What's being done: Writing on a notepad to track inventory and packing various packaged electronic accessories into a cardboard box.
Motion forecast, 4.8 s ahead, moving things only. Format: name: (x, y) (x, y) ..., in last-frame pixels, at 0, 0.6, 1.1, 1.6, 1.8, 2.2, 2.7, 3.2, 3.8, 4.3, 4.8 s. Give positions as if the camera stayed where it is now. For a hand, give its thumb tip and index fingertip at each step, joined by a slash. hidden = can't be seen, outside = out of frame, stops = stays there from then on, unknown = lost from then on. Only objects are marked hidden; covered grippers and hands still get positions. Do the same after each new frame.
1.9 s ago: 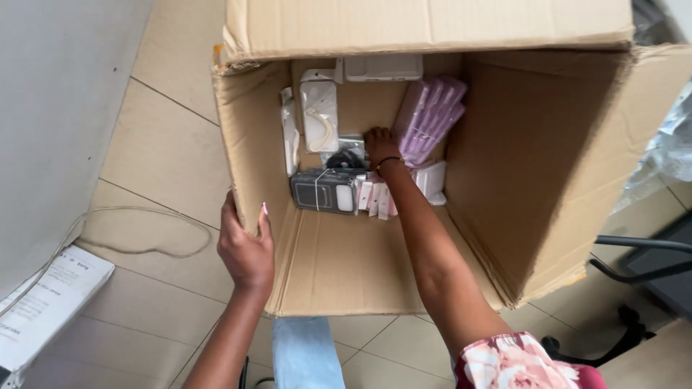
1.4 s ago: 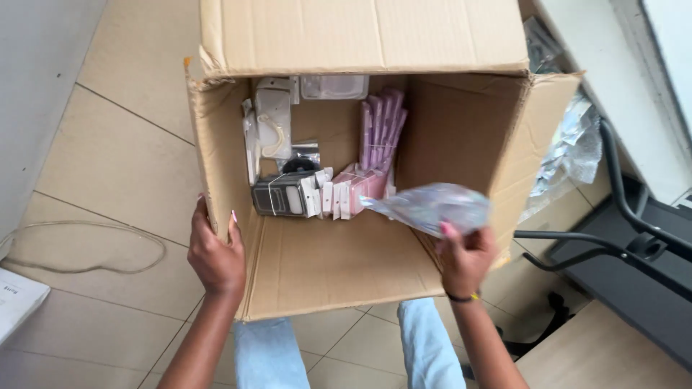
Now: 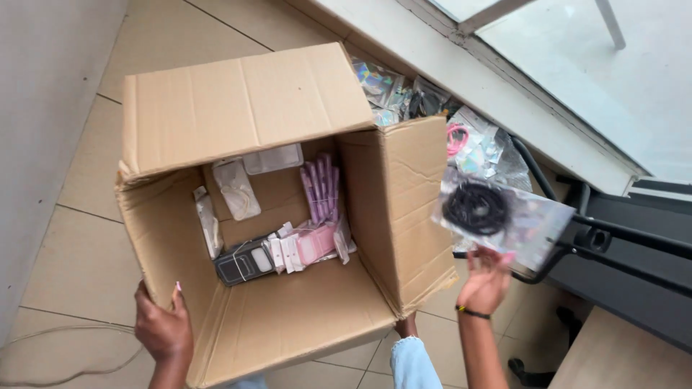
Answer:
large cardboard box: (283, 221) (547, 324) hidden hidden hidden hidden hidden hidden hidden hidden hidden

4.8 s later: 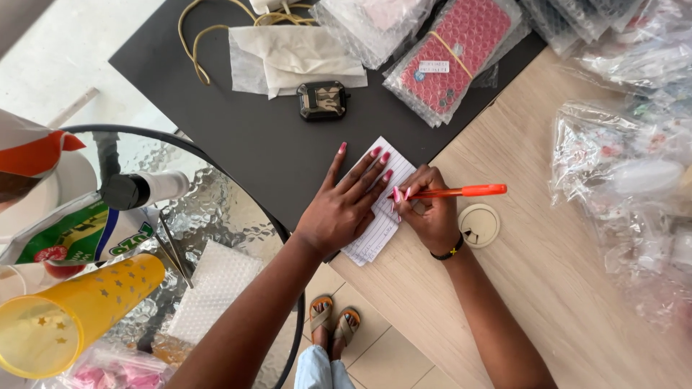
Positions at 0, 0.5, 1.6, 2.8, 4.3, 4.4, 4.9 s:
orange pen: (449, 192) (452, 190) (451, 182) (456, 191) (453, 189) (448, 183) (514, 200)
right hand: (398, 194)/(413, 194) (396, 204)/(416, 200) (400, 194)/(419, 190) (400, 201)/(416, 199) (404, 197)/(407, 200) (398, 192)/(404, 195) (461, 188)/(453, 195)

